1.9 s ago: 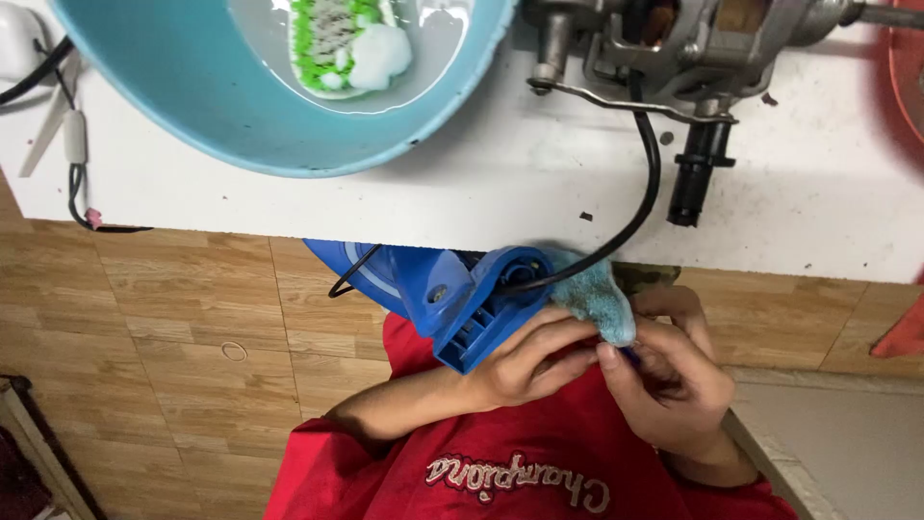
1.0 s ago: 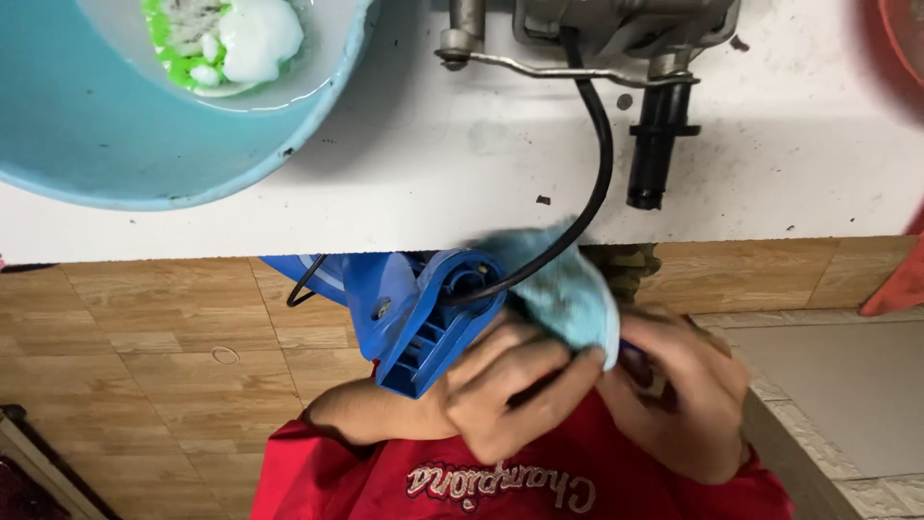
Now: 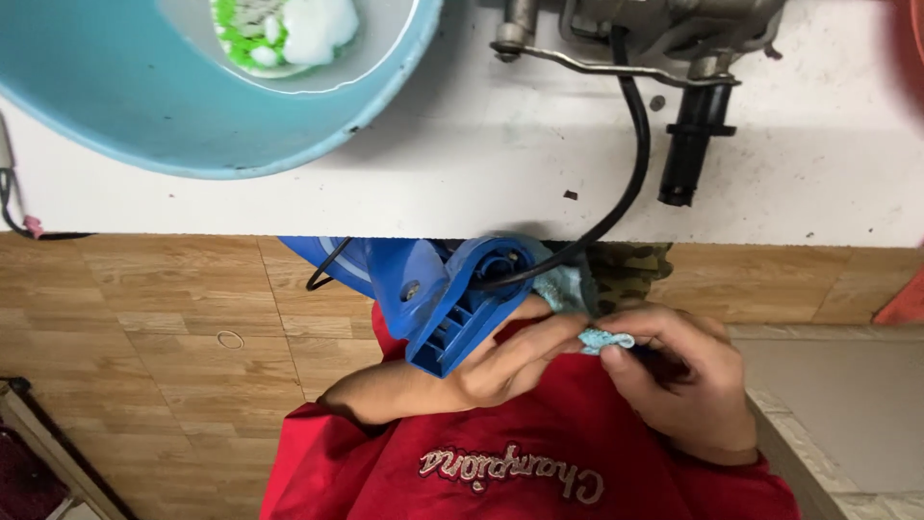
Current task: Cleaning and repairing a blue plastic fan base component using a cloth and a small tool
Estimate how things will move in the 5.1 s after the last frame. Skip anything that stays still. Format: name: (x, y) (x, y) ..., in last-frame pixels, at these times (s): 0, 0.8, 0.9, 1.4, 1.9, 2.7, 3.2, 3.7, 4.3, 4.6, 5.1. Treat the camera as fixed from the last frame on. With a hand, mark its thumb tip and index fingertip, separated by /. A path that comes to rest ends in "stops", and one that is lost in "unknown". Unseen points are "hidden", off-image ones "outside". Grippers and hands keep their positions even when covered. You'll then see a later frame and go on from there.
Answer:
blue plastic fan base: (439, 293) (439, 293) (439, 293) (439, 293) (447, 293) (448, 288) (451, 286) (460, 289) stops
light blue cloth: (576, 305) (613, 379) (614, 367) (598, 304) (537, 269) (530, 249) (581, 261) (545, 278) (582, 268) stops
small blue-handled tool: (653, 357) hidden hidden hidden hidden (601, 262) (574, 326) (604, 299) (552, 349) (569, 334) (582, 335)
left hand: (575, 337)/(583, 315) (601, 375)/(616, 349) (602, 371)/(610, 339) (581, 354)/(590, 323) (506, 367)/(464, 280) (472, 295)/(478, 283) (492, 313)/(458, 269) (496, 319)/(469, 272) (475, 297)/(461, 266) (490, 315)/(465, 266) (484, 315)/(463, 267)
right hand: (604, 344)/(601, 332) (650, 434)/(634, 386) (630, 392)/(572, 326) (636, 303)/(703, 330) (547, 275)/(561, 270) (558, 255)/(541, 265) (534, 299)/(544, 302) (550, 282)/(558, 274) (518, 308)/(521, 314) (532, 298)/(538, 307) (542, 287)/(537, 293)

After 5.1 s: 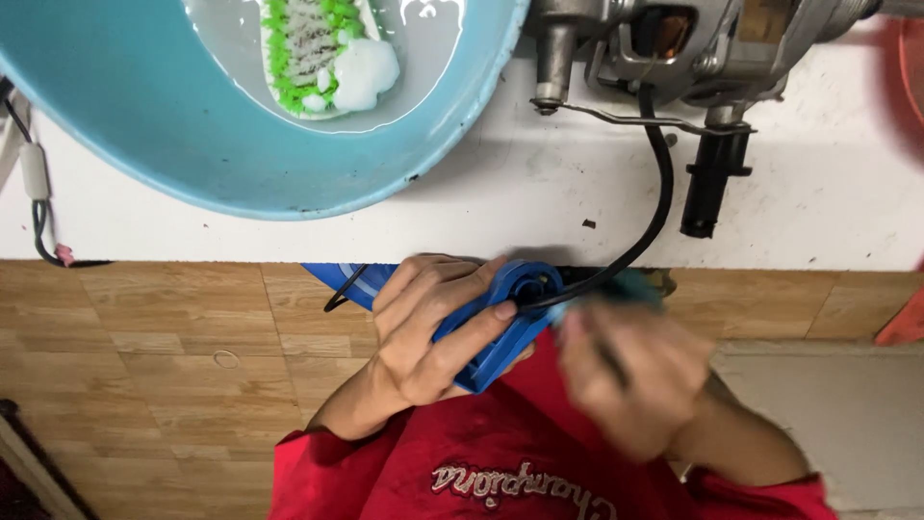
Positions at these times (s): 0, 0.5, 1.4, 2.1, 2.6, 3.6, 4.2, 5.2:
blue plastic fan base: (491, 313) (492, 316) (496, 320) (502, 319) (519, 321) (490, 324) (496, 323) (509, 324)
light blue cloth: (606, 295) (585, 318) (553, 330) (589, 303) (595, 290) (555, 324) (581, 299) (572, 298)
small blue-handled tool: (609, 361) (583, 388) (598, 375) hidden hidden hidden (597, 365) hidden
left hand: (523, 345)/(504, 301) (498, 359)/(508, 308) (490, 351)/(482, 291) (492, 333)/(500, 277) (490, 336)/(510, 286) (454, 330)/(495, 281) (486, 294)/(485, 278) (496, 285)/(491, 279)
right hand: (569, 316)/(566, 322) (544, 361)/(544, 353) (566, 326)/(567, 315) (532, 363)/(533, 355) (536, 340)/(551, 348) (558, 325)/(561, 323) (555, 336)/(555, 340) (567, 323)/(581, 320)

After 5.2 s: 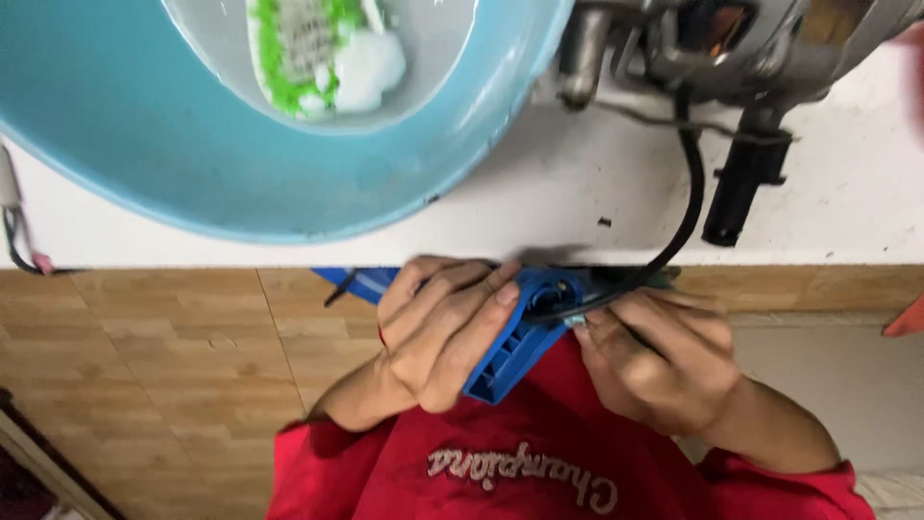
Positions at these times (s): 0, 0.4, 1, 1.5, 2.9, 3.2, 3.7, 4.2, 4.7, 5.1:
blue plastic fan base: (520, 324) (528, 324) (513, 337) (514, 344) (515, 326) (517, 322) (507, 330) (474, 361) (440, 373) (484, 349)
light blue cloth: (589, 300) (608, 297) (600, 321) (591, 332) (571, 266) (579, 307) (571, 294) (561, 323) (517, 290) (555, 296)
small blue-handled tool: hidden hidden hidden hidden (646, 286) (647, 333) (629, 331) (611, 328) (593, 325) (602, 332)
left hand: (512, 293)/(509, 290) (518, 286)/(516, 286) (491, 328)/(506, 294) (490, 367)/(505, 301) (509, 305)/(508, 288) (512, 304)/(508, 285) (500, 315)/(499, 290) (434, 448)/(489, 310) (407, 410)/(470, 312) (463, 408)/(502, 304)
right hand: (583, 326)/(599, 325) (587, 324)/(612, 338) (564, 352)/(584, 405) (542, 374)/(585, 418) (606, 279)/(594, 278) (589, 313)/(611, 330) (589, 297)/(596, 311) (567, 288)/(539, 287) (547, 291)/(564, 318) (577, 291)/(543, 317)

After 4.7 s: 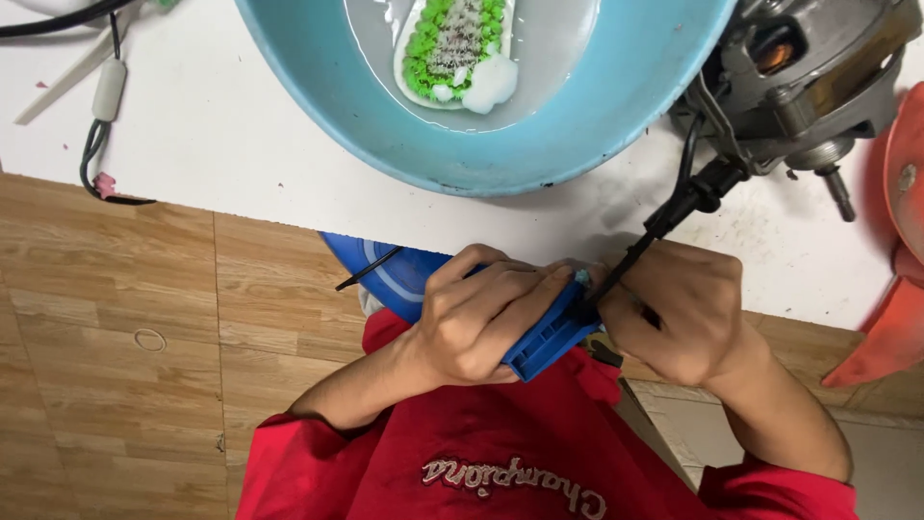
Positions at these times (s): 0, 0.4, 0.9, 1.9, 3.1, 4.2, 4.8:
blue plastic fan base: (550, 318) (577, 310) (591, 318) (591, 311) (586, 314) (593, 311) (583, 306)
light blue cloth: (583, 280) (628, 281) (625, 318) (688, 302) (670, 301) (679, 305) (657, 297)
left hand: (530, 339)/(572, 277) (565, 349)/(587, 280) (582, 354)/(600, 283) (570, 301)/(595, 273) (564, 307)/(590, 276) (573, 297)/(598, 278) (561, 294)/(594, 275)
right hand: (615, 280)/(616, 310) (651, 276)/(611, 300) (648, 308)/(613, 299) (645, 327)/(666, 355) (634, 326)/(640, 360) (636, 342)/(651, 377) (641, 332)/(663, 371)

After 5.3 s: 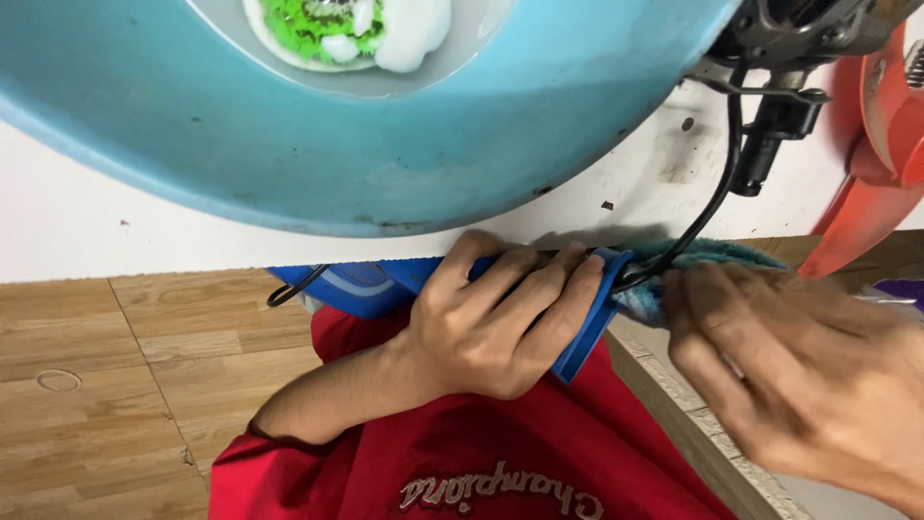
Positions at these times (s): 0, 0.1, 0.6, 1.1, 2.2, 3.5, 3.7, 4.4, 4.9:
blue plastic fan base: (593, 306) (592, 307) (590, 307) (595, 305) (587, 311) (591, 311) (594, 313) (534, 302) (538, 300)
light blue cloth: (673, 273) (672, 274) (668, 271) (651, 290) (638, 298) (648, 321) (692, 319) (766, 342) (703, 374)
small blue-handled tool: hidden hidden (724, 318) hidden hidden hidden hidden (804, 339) (822, 423)
left hand: (578, 304)/(596, 262) (579, 305)/(597, 263) (570, 300)/(594, 263) (578, 292)/(596, 259) (567, 299)/(596, 260) (596, 318)/(615, 272) (603, 314)/(616, 272) (660, 344)/(618, 272) (632, 382)/(605, 288)
right hand: (683, 326)/(682, 309) (687, 316)/(670, 278) (658, 304)/(654, 295) (673, 297)/(662, 293) (651, 280)/(658, 296) (687, 281)/(700, 314) (749, 305)/(710, 311) (787, 353)/(749, 319) (838, 463)/(790, 402)

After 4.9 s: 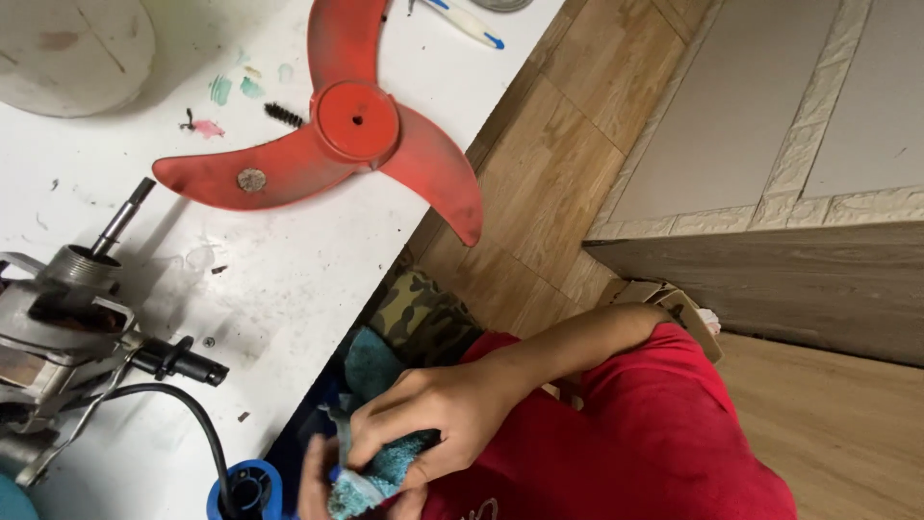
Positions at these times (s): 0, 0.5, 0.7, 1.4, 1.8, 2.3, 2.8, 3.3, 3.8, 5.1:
blue plastic fan base: (253, 494) (253, 494) (253, 494) (253, 494) (253, 494) (253, 494) (253, 494) (253, 494) (253, 494) outside
light blue cloth: (375, 455) (392, 416) (358, 431) (330, 406) (322, 396) (298, 437) (330, 446) (294, 481) (381, 458) (243, 468)
small blue-handled tool: (404, 445) (427, 364) (452, 321) (447, 314) (425, 355) hidden hidden hidden hidden hidden
left hand: (411, 463)/(313, 447) (378, 498)/(389, 504) (370, 488)/(379, 483) (327, 445)/(330, 405) (323, 417)/(323, 377) (353, 453)/(358, 423) outside/(346, 500) (370, 519)/(375, 472) (381, 464)/(360, 429) outside
right hand: (404, 485)/(354, 471) (424, 418)/(398, 371) (434, 335)/(417, 326) (439, 324)/(434, 311) (420, 378)/(406, 355) (417, 406)/(443, 395) (383, 473)/(340, 448) (323, 479)/(292, 467) (371, 447)/(384, 431) outside

